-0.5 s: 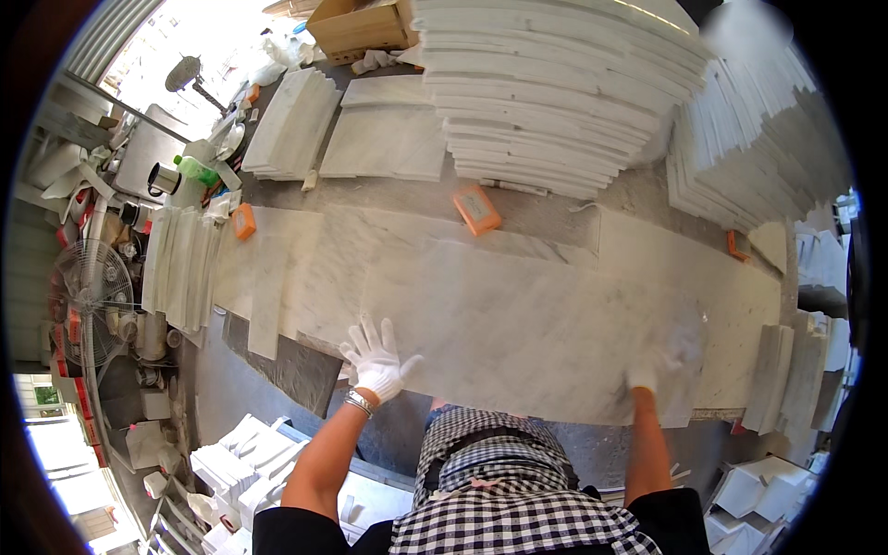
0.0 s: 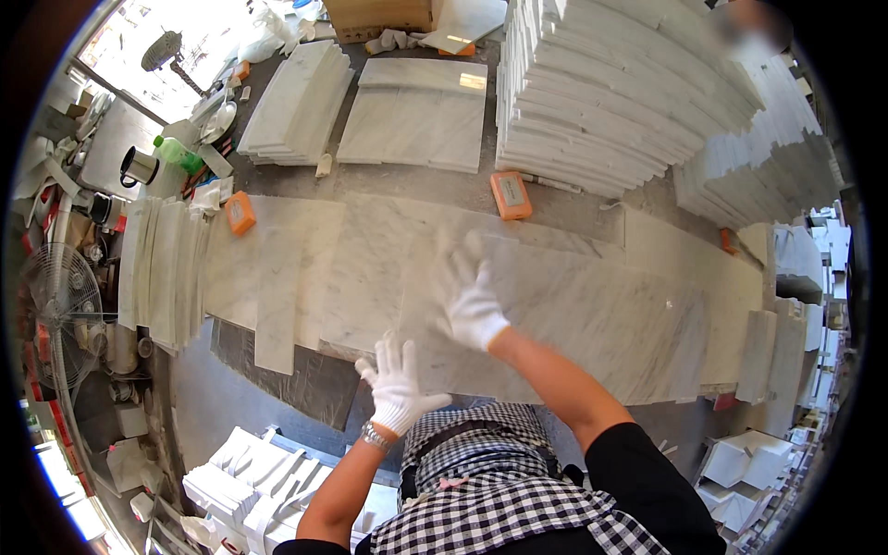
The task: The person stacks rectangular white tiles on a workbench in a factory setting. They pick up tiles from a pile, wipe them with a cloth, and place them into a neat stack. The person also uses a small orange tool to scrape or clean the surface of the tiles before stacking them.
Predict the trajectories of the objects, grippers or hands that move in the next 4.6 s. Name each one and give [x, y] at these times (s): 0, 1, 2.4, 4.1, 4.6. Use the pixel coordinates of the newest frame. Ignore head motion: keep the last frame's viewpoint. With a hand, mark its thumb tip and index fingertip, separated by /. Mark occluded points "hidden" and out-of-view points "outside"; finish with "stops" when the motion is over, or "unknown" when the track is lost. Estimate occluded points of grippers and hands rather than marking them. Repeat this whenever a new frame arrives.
rectangular white marble tile: [465, 316] [465, 316] [465, 324] [491, 311] [364, 226]
left hand: [455, 400]/[410, 335] [409, 410]/[373, 352] [458, 381]/[466, 375] [473, 429]/[463, 395] [347, 306]/[364, 310]
right hand: [432, 319]/[433, 272] [447, 397]/[445, 355] [589, 353]/[605, 325] [503, 332]/[484, 318] [484, 301]/[516, 262]

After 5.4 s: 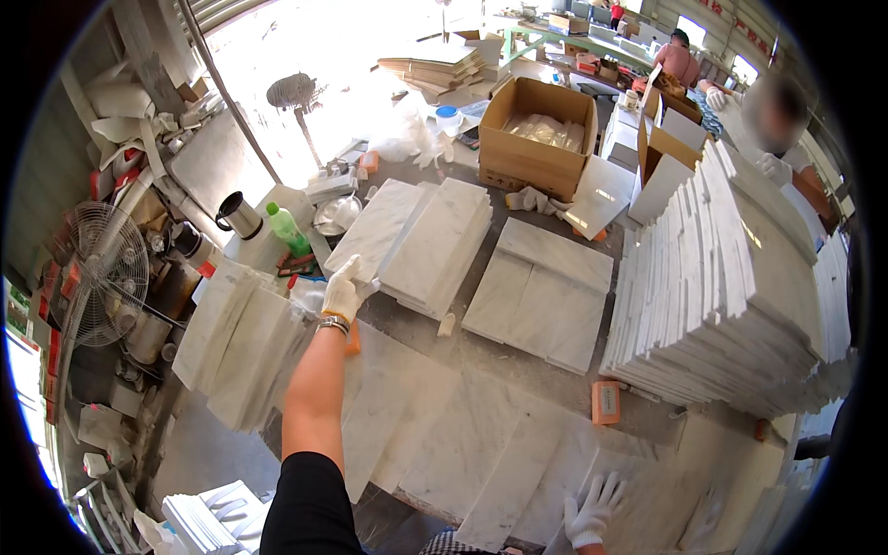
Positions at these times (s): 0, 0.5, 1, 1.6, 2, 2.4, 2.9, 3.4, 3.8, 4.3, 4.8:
rectangular white marble tile: [375, 229] [397, 229] [409, 220] [409, 220] [409, 220] [409, 220] [409, 220] [409, 220] [409, 220] [409, 220] hidden
rectangular white marble tile: [626, 507] [626, 507] [626, 507] [626, 507] [626, 507] [630, 513] [644, 518] [563, 500] [489, 449] [357, 282] [391, 220]
rectangular white marble tile: [511, 475] [511, 475] [511, 475] [511, 475] [539, 486] [566, 497] [563, 491] hidden hidden hidden hidden
left hand: [365, 220]/[376, 219] [401, 238]/[394, 276] [426, 250]/[413, 231] [503, 489]/[501, 455] [551, 512]/[549, 475] [580, 514]/[579, 477] [577, 518]/[563, 478] [575, 523]/[580, 503] [479, 479]/[493, 461] [334, 248]/[340, 265] [378, 168]/[377, 175]
right hand: [563, 495]/[602, 466] [561, 499]/[602, 464] [560, 496]/[594, 470] [566, 498]/[594, 473] outside outside outside outside/[573, 554] [496, 529]/[505, 506] [519, 510]/[567, 486] [513, 504]/[568, 474]

